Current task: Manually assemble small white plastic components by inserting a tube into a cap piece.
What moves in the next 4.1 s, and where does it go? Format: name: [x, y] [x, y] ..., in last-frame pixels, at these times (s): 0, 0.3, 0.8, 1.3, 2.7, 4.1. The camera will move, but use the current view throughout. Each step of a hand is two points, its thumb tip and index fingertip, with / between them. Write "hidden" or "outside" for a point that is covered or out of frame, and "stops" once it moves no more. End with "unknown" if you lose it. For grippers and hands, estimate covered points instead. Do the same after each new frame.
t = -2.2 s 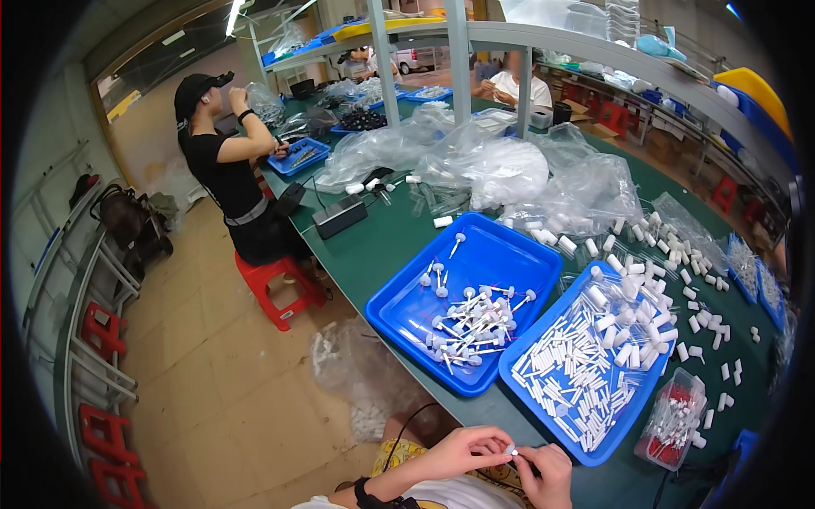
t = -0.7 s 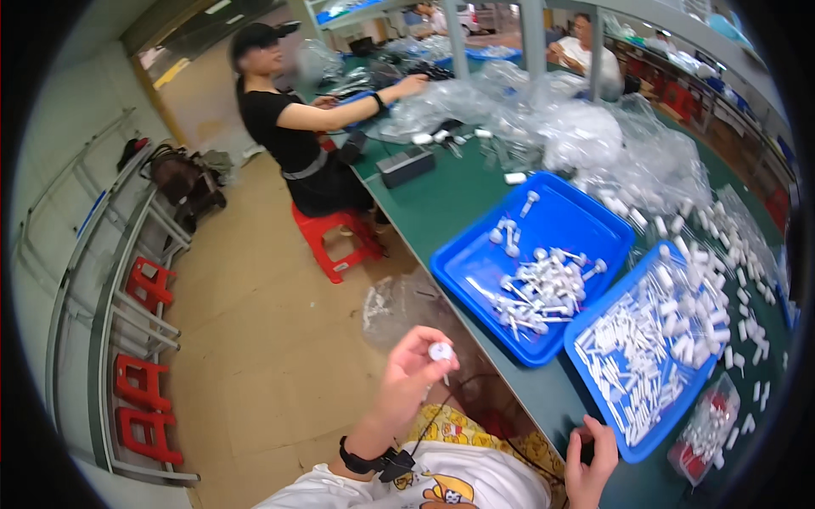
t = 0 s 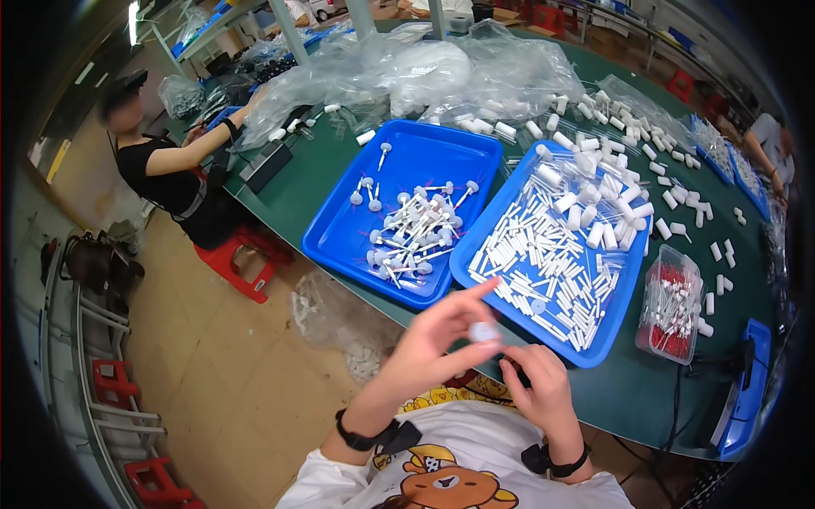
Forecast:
round grey cap with white wired stem: [484, 335] [543, 309] [536, 306] [525, 299] [518, 356] [508, 354]
left hand: [489, 345]/[490, 322] [547, 326]/[550, 301] [547, 318]/[538, 298] [533, 310]/[523, 295] [521, 363]/[514, 356] [509, 357]/[508, 360]
right hand: [507, 366]/[508, 353] [502, 366]/[504, 356] [513, 361]/[510, 354] [511, 358]/[510, 351] [532, 355]/[530, 347] [521, 357]/[518, 352]

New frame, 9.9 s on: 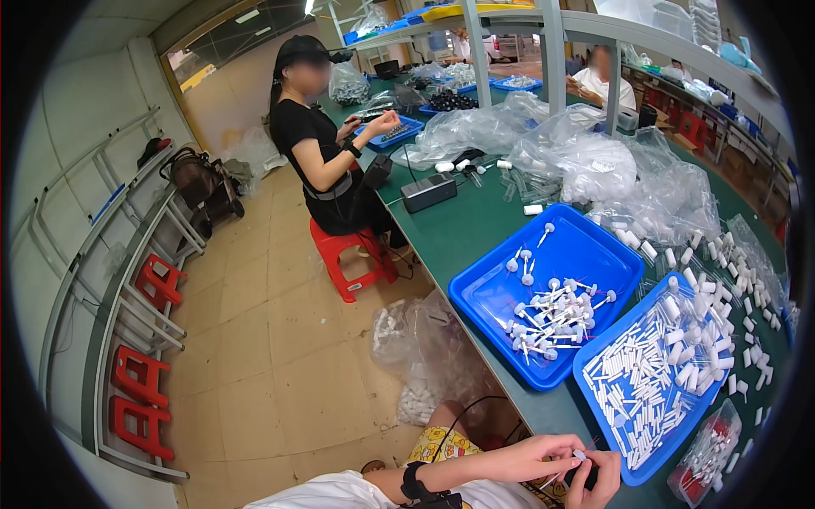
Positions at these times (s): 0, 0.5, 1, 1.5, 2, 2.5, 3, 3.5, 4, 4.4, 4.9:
left hand: [576, 459]/[579, 461] [576, 460]/[578, 460] [577, 459]/[579, 459] [387, 280]/[382, 270] [372, 258]/[368, 249] [360, 258]/[357, 249] [366, 234]/[361, 230] [369, 233]/[357, 216] [549, 456]/[551, 438] [558, 479]/[559, 486] [572, 467]/[569, 486]

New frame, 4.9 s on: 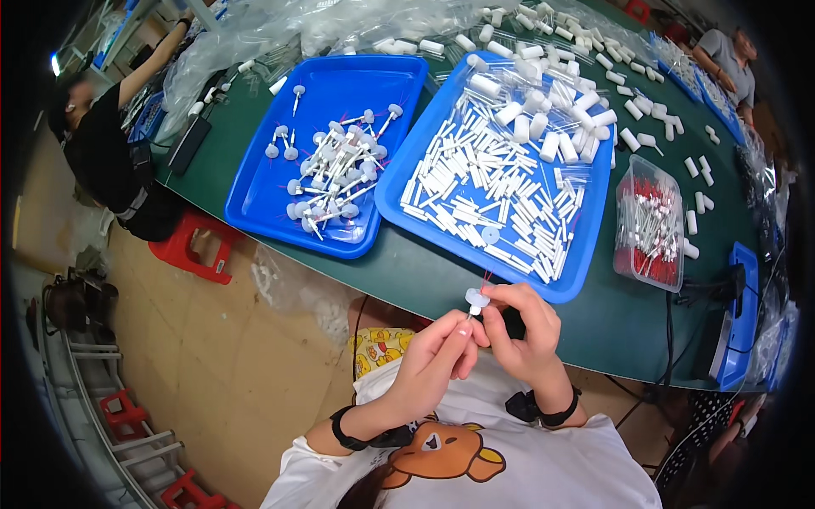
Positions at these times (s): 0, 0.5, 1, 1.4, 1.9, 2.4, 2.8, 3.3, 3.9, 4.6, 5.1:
round grey cap with white wired stem: [476, 302] [481, 301] [510, 311] [618, 282] [617, 277] [600, 278] [578, 287] [559, 299] [565, 299] [296, 206] hidden
small white tube: hidden hidden hidden hidden hidden [538, 276] [534, 286] [538, 300] [533, 305] [283, 214] hidden
left hand: [463, 323]/[482, 343] [465, 322]/[482, 346] [475, 335]/[483, 355] [517, 260]/[520, 254] [519, 245]/[526, 239] [525, 280]/[534, 275] [522, 291]/[528, 284] [520, 307]/[532, 296] [528, 321]/[531, 295] [296, 207]/[288, 200] [482, 237]/[481, 223]
right hand: [485, 306]/[490, 288] [490, 306]/[496, 287] [518, 318]/[524, 295] [623, 292]/[628, 270] [616, 288]/[624, 254] [598, 290]/[607, 255] [573, 300]/[583, 268] [549, 314]/[564, 281] [556, 312]/[566, 279] [553, 307]/[550, 294] [581, 285]/[579, 278]

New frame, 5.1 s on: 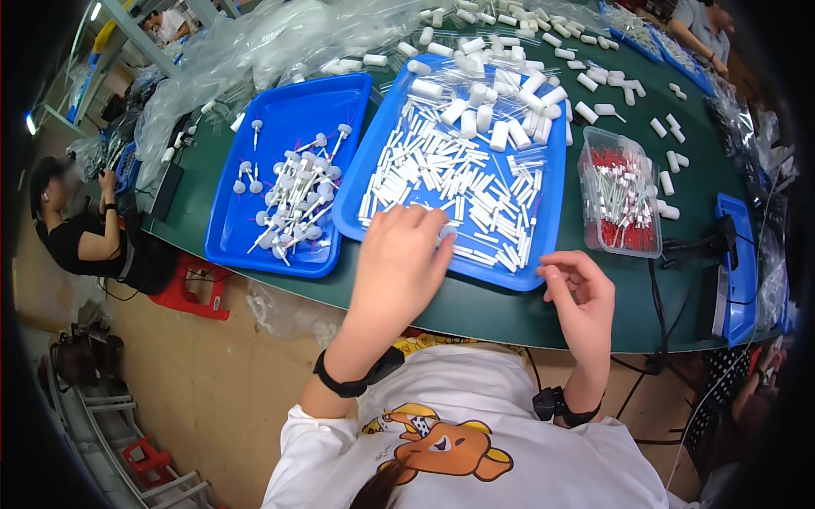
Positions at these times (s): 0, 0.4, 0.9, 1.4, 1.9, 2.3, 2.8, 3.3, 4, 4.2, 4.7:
round grey cap: [447, 234] [447, 235] [447, 236] [443, 256] [442, 274] [445, 282] [453, 308] [446, 297] [443, 305] [449, 312] [450, 327]
white stem with red wires: hidden hidden hidden [516, 260] [486, 294] [489, 305] [495, 293] [485, 304] [477, 311] [464, 316] [467, 329]
left hand: [441, 237]/[438, 224] [452, 235]/[448, 217] [454, 250]/[450, 227] [443, 275]/[440, 243] [442, 292]/[441, 254] [442, 302]/[444, 264] [446, 327]/[456, 290] [444, 317]/[447, 280] [440, 325]/[441, 287] [448, 330]/[450, 295] [448, 345]/[448, 318]
right hand: [550, 269]/[547, 261] [540, 233]/[546, 217] [539, 228]/[543, 221] [517, 268]/[515, 253] [497, 300]/[493, 286] [499, 310]/[496, 296] [509, 300]/[504, 287] [502, 317]/[496, 298] [483, 323]/[487, 302] [473, 331]/[475, 306] [464, 343]/[474, 323]

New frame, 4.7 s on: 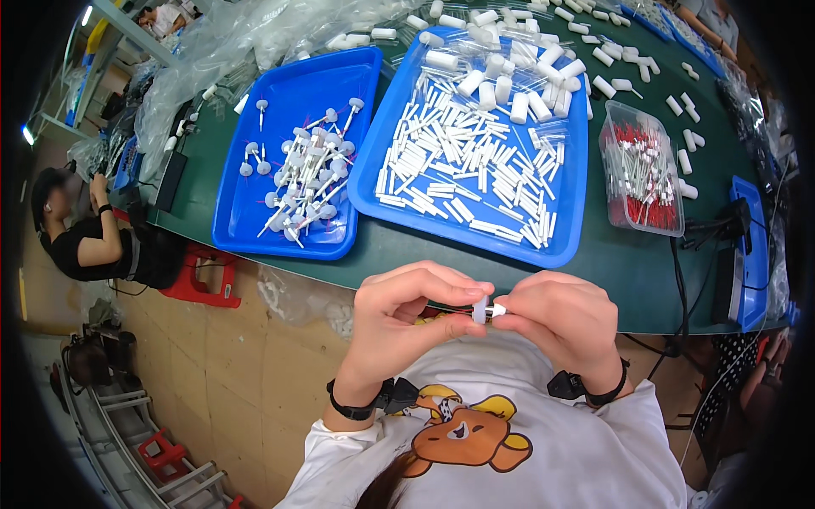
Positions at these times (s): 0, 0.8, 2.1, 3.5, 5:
round grey cap: [480, 309] [414, 271] hidden [430, 274] [429, 297]
white stem with red wires: [498, 310] [440, 256] hidden [454, 270] [441, 296]
small white tube: hidden hidden [491, 256] [487, 269] [449, 298]
left hand: [477, 329]/[478, 299] [427, 286]/[407, 257] unknown
right hand: [494, 326]/[506, 304] [522, 218]/[527, 205] [503, 267]/[502, 245] [494, 280]/[496, 263] [457, 304]/[454, 290]

